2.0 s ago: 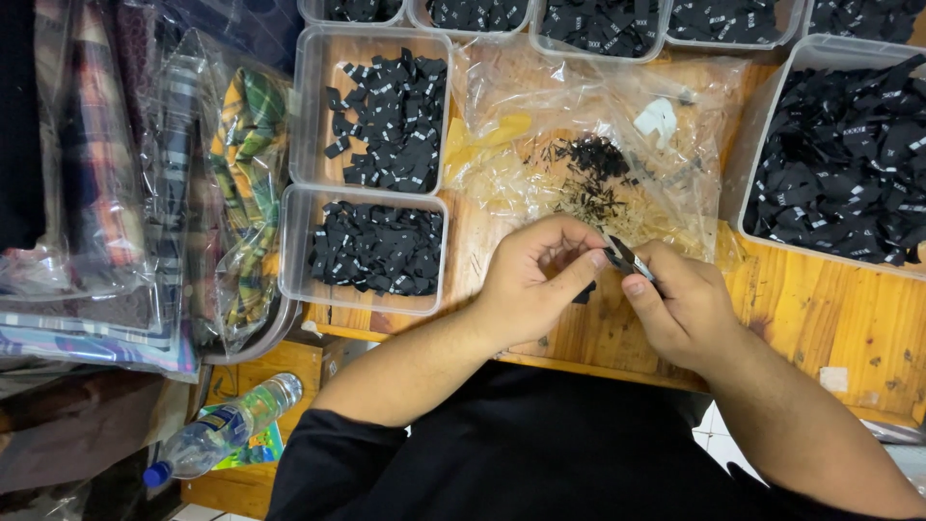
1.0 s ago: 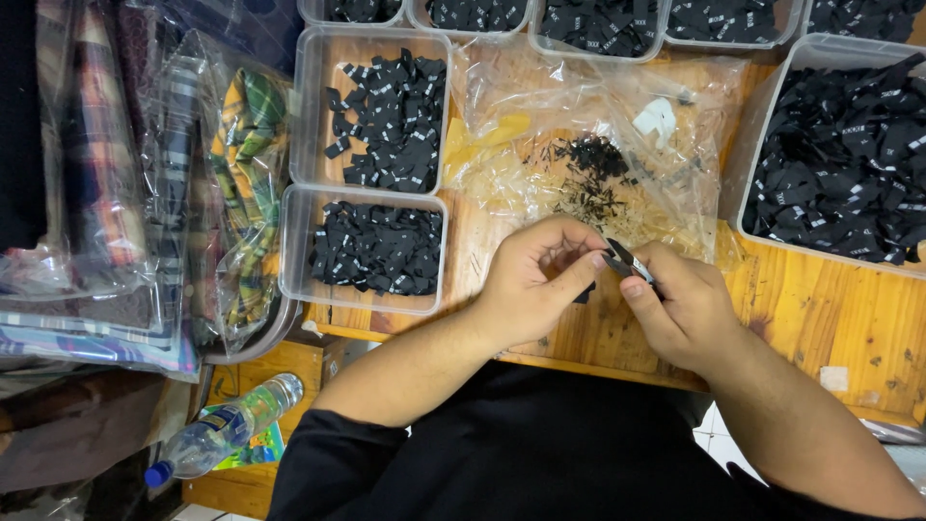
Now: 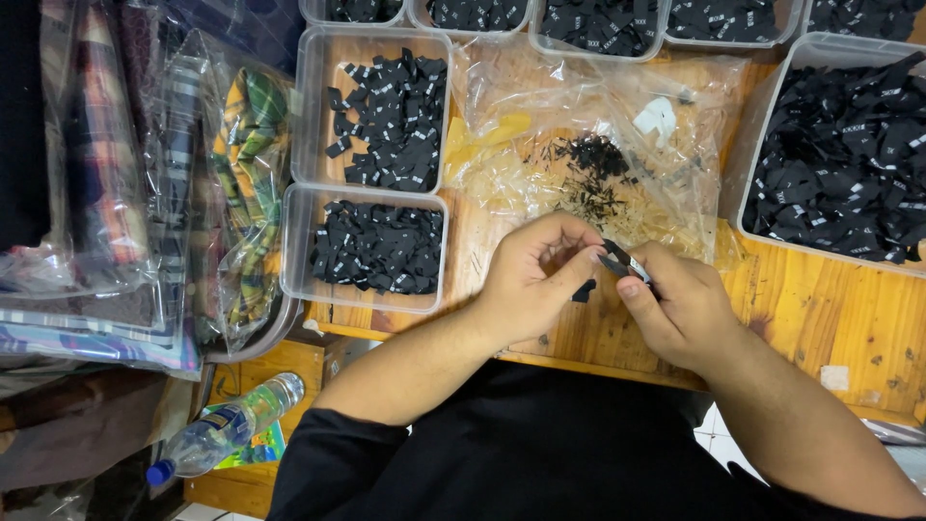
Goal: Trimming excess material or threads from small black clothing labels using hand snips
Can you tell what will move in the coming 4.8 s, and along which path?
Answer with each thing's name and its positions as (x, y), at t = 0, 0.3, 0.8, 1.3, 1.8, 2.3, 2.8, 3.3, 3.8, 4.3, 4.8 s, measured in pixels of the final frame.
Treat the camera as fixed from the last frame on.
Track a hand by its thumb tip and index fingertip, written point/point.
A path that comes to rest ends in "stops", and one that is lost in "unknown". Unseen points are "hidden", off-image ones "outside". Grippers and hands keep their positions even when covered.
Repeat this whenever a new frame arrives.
metal thread snips: (631, 265) (631, 262) (633, 258) (639, 257) (627, 251) (630, 242) (620, 250) (615, 260) stops
small black clothing label: (603, 250) (605, 246) (600, 240) (599, 239) (597, 233) (600, 234) (588, 239) (590, 244) stops
left hand: (598, 250)/(603, 245) (597, 248)/(602, 238) (597, 243)/(599, 229) (597, 238)/(600, 224) (596, 237)/(595, 223) (595, 238)/(600, 222) (583, 238)/(582, 226) (586, 247)/(587, 239) (590, 252)/(591, 243) stops
right hand: (622, 273)/(623, 283) (625, 273)/(626, 282) (631, 265)/(624, 273) (643, 265)/(631, 277) (633, 259)/(609, 275) (639, 248)/(615, 267) (629, 257)/(613, 278) (620, 264)/(607, 283) stops

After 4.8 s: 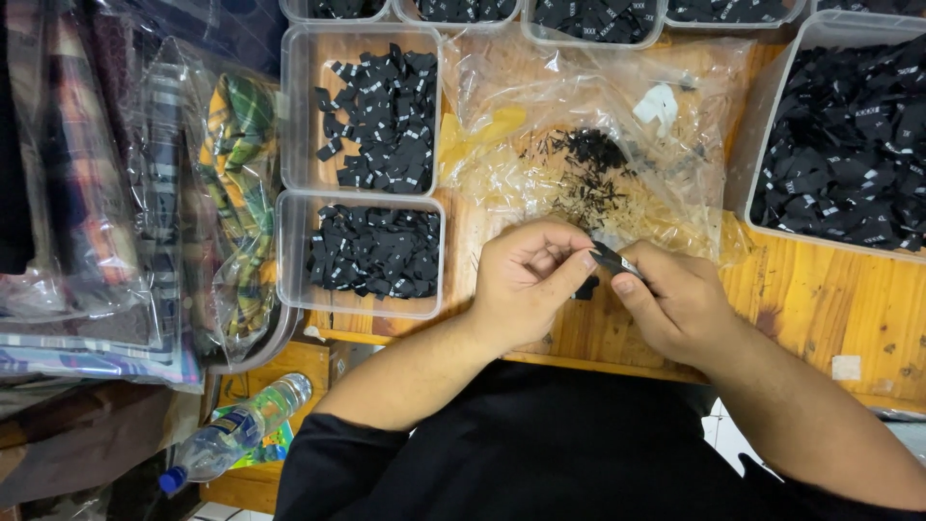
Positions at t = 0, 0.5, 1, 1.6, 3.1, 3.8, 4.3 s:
metal thread snips: (619, 262) (621, 264) (618, 262) (618, 263) (637, 230) (700, 228) (699, 231)
small black clothing label: (596, 252) (599, 256) (595, 255) (596, 254) (592, 232) (622, 268) (599, 260)
left hand: (593, 257)/(593, 249) (596, 258)/(597, 255) (594, 260)/(594, 256) (597, 261)/(598, 259) (582, 233)/(594, 222) (622, 275)/(626, 263) (604, 269)/(609, 250)
right hand: (619, 269)/(613, 288) (621, 271)/(616, 287) (619, 272)/(613, 288) (620, 273)/(613, 287) (657, 245)/(625, 276) (713, 239)/(668, 268) (712, 244)/(665, 264)

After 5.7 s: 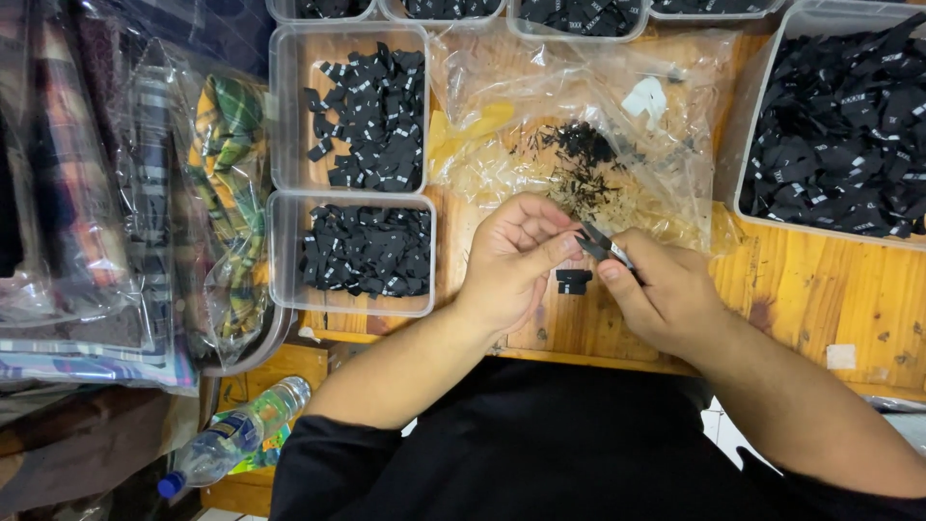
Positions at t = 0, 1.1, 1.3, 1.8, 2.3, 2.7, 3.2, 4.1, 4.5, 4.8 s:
metal thread snips: (609, 247) (607, 250) (607, 251) (611, 241) (608, 250) (608, 250) (618, 244) (622, 241) (630, 245) (634, 248)
small black clothing label: (582, 236) (581, 237) (581, 238) (584, 235) (582, 237) (581, 237) (580, 227) (568, 203) stops
left hand: (577, 236)/(566, 219) (576, 241)/(561, 223) (577, 244)/(560, 225) (582, 238)/(565, 220) (574, 239)/(559, 222) (576, 242)/(560, 223) (574, 234)/(558, 215) (515, 218)/(548, 181) (541, 229)/(544, 179) (546, 225)/(549, 187)
right hand: (608, 258)/(605, 271) (612, 259)/(604, 276) (612, 257)/(606, 277) (623, 247)/(606, 275) (610, 256)/(603, 276) (613, 254)/(607, 274) (623, 249)/(612, 263) (628, 251)/(615, 263) (636, 253)/(621, 264) (638, 253)/(624, 267)

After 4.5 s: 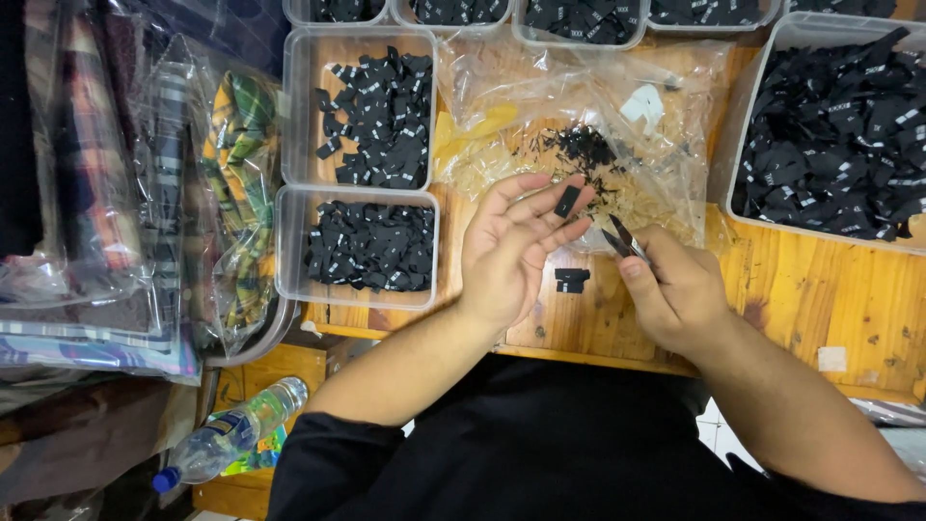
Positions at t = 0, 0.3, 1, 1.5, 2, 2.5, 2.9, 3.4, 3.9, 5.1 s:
metal thread snips: (628, 243) (632, 246) (653, 248) (646, 257) (630, 266) (621, 273) (624, 271) (635, 265) (626, 264) (597, 243)
small black clothing label: (567, 201) (567, 206) (408, 165) hidden hidden hidden hidden hidden hidden hidden
small black clothing label: (570, 287) (570, 287) (570, 287) (570, 287) (578, 281) (588, 274) (597, 268) (591, 228) (585, 221) (574, 225)
left hand: (543, 225)/(547, 178) (548, 221)/(551, 185) (393, 177)/(405, 164) (425, 178)/(414, 146) (580, 292)/(580, 267) (576, 286)/(571, 283) (593, 273)/(596, 268) (589, 233)/(593, 213) (581, 226)/(582, 210) (567, 230)/(569, 219)
right hand: (634, 250)/(619, 262) (636, 251)/(623, 265) (655, 264)/(639, 264) (645, 273)/(637, 267) (627, 279)/(623, 277) (618, 285)/(613, 281) (621, 278)/(610, 274) (631, 270)/(621, 269) (625, 270)/(617, 269) (604, 255)/(594, 272)

